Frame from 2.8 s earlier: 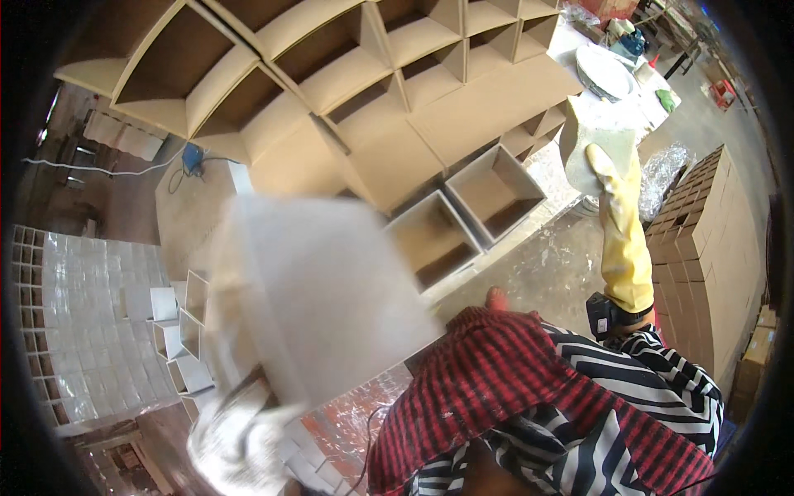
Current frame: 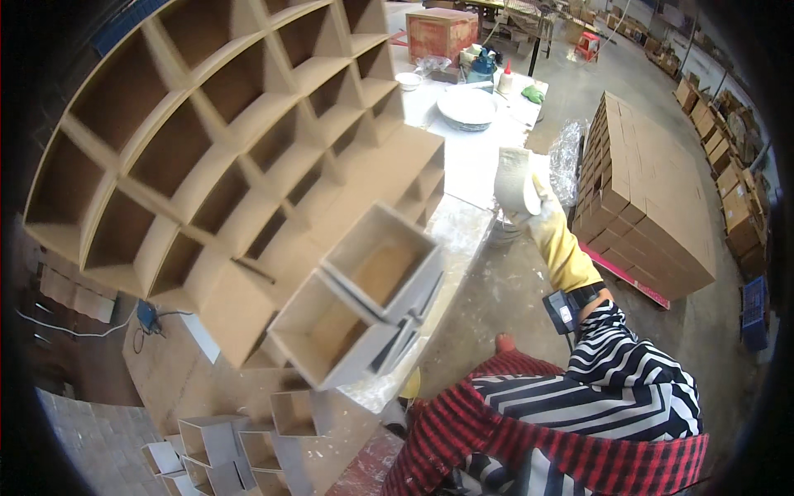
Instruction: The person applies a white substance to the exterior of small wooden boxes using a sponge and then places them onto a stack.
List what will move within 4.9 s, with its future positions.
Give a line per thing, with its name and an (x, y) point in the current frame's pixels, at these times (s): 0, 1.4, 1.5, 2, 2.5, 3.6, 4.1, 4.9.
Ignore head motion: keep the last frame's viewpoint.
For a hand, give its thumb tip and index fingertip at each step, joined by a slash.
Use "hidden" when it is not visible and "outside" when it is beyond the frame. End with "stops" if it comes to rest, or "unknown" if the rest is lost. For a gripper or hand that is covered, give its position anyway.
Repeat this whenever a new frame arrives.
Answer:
pale yellow sponge: (516, 182) (492, 146) (491, 152) (505, 149) (501, 153) (518, 158) (506, 120) (482, 77)
small gray wooden box: hidden (487, 185) (489, 190) (476, 190) (471, 157) (466, 155) (474, 174) (470, 164)
left hand: outside (467, 185)/(471, 181) (471, 190)/(478, 185) (502, 189)/(485, 184) (469, 154)/(466, 149) (466, 162)/(463, 155) (469, 173)/(458, 166) (472, 171)/(461, 166)
right hand: (532, 173)/(517, 172) (499, 154)/(481, 130) (500, 161)/(480, 140) (509, 145)/(491, 141) (497, 145)/(484, 146) (507, 142)/(493, 138) (505, 122)/(494, 110) (493, 83)/(461, 67)

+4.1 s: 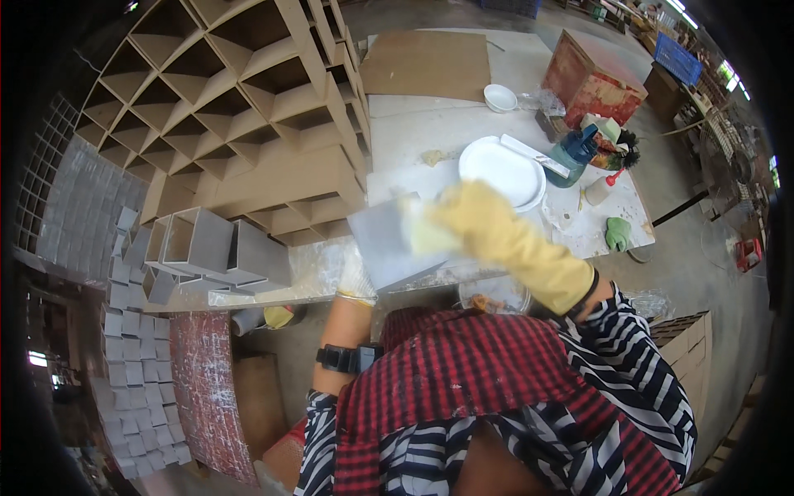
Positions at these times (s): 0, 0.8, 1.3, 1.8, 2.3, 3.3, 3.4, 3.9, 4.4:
pale yellow sponge: (428, 228) (429, 151) (435, 193) (413, 167) (371, 233) (431, 143) (444, 137) (451, 160) (408, 208)
small gray wooden box: (395, 243) (399, 232) (389, 233) (410, 233) (406, 261) (418, 248) (406, 226) (377, 219) (394, 244)
left hand: (386, 239)/(389, 222) (386, 240)/(392, 225) (375, 231)/(388, 216) (363, 208)/(389, 201) (393, 220)/(387, 200) (384, 234)/(397, 225) (384, 231)/(394, 219) (363, 221)/(379, 207) (371, 227)/(389, 216)
right hand: (441, 229)/(406, 204) (424, 171)/(418, 120) (453, 214)/(429, 158) (424, 174)/(390, 137) (386, 243)/(357, 220) (431, 176)/(410, 129) (439, 154)/(437, 103) (447, 183)/(440, 123) (427, 220)/(385, 183)

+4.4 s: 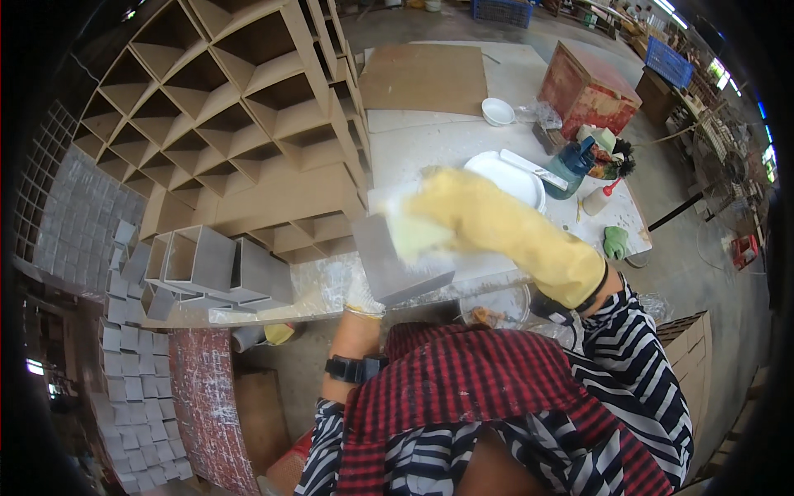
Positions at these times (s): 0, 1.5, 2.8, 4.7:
pale yellow sponge: (414, 227) (409, 244) (438, 198) (415, 288)
small gray wooden box: (397, 260) (409, 274) (394, 251) (375, 252)
right hand: (433, 239)/(391, 204) (427, 237)/(396, 205) (444, 225)/(418, 158) (429, 293)/(388, 278)

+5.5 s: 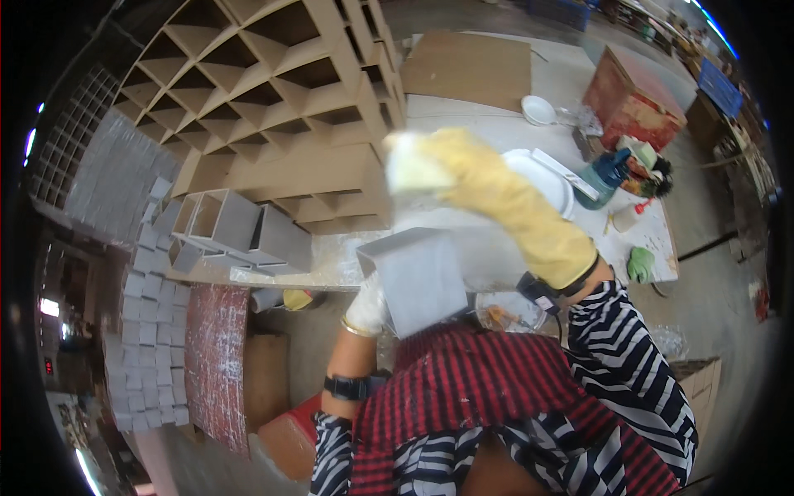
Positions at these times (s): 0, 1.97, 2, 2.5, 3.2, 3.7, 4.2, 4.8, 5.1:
pale yellow sponge: (417, 166) (203, 315) (206, 311) (209, 292) (197, 290) (196, 288) (193, 292) (202, 290) (204, 291)
small gray wooden box: (414, 280) (149, 352) (146, 348) (106, 329) (122, 326) (119, 320) (114, 330) stops
left hand: (396, 272)/(402, 260) (144, 360)/(144, 346) (139, 357)/(140, 344) (97, 317)/(102, 316) (114, 320)/(119, 319) (121, 313)/(124, 314) (117, 325)/(120, 323) (102, 320)/(100, 315) (125, 297)/(120, 290)
right hand: (430, 201)/(397, 168) (200, 320)/(199, 303) (203, 316)/(201, 299) (205, 296)/(206, 277) (193, 293)/(198, 277) (191, 293)/(196, 277) (188, 296)/(193, 281) (200, 297)/(202, 280) (198, 295)/(203, 278)

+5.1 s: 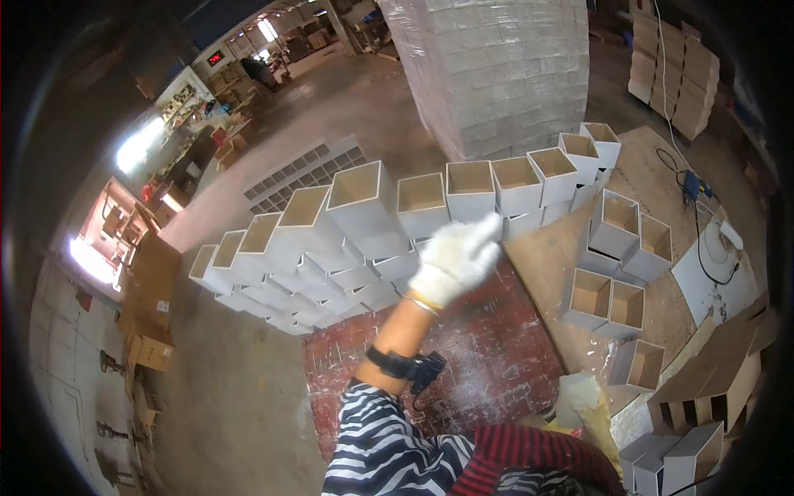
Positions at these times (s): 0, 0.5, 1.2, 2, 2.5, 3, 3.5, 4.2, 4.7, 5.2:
pale yellow sponge: (577, 399) (594, 436) (589, 483) outside outside hidden hidden hidden hidden hidden
small gray wooden box: (692, 456) (692, 456) (692, 456) (691, 427) (676, 431) (630, 491) outside hidden hidden hidden
left hand: (493, 246)/(495, 220) (578, 297)/(584, 272) (656, 390)/(671, 371) (692, 431)/(689, 422) (663, 433)/(674, 414) (628, 478)/(648, 468) outside unknown
right hand: (572, 400)/(585, 375) (593, 440)/(609, 415) (590, 485)/(603, 478) outside outside unknown

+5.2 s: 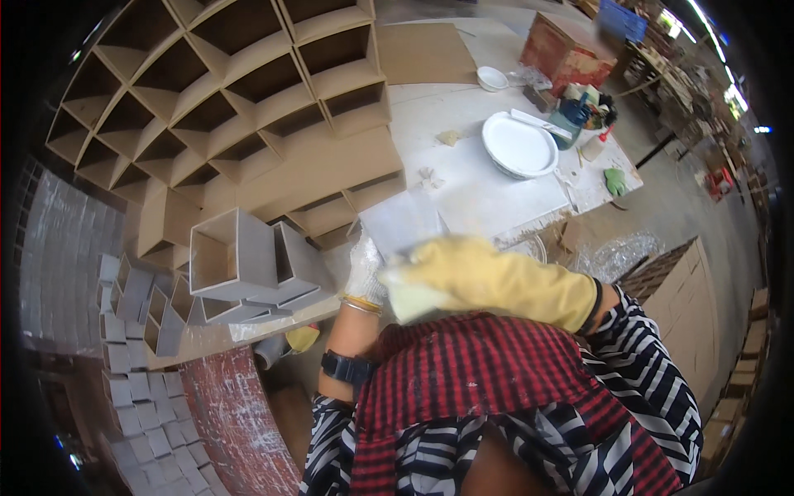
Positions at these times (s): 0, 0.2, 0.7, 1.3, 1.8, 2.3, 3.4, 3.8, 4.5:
pale yellow sponge: (412, 291) (445, 211) (470, 193) (455, 189) (462, 145) (475, 167) (430, 216) (465, 235) (469, 131)
small gray wooden box: (403, 226) (395, 225) (415, 221) (437, 239) (436, 220) (438, 225) (451, 252) (423, 219) (445, 232)
left hand: (373, 230)/(392, 223) (370, 206)/(390, 200) (373, 208)/(393, 199) (394, 212)/(412, 207) (404, 216)/(422, 208) (409, 216)/(424, 203) (413, 208)/(417, 196) (403, 199)/(434, 192) (406, 209)/(426, 204)
right hand: (424, 287)/(385, 266) (451, 240)/(424, 210) (481, 209)/(455, 179) (464, 201)/(437, 170) (463, 163)/(444, 117) (483, 192)/(456, 142) (442, 217)/(407, 186) (472, 228)/(437, 193) (477, 163)/(453, 122)

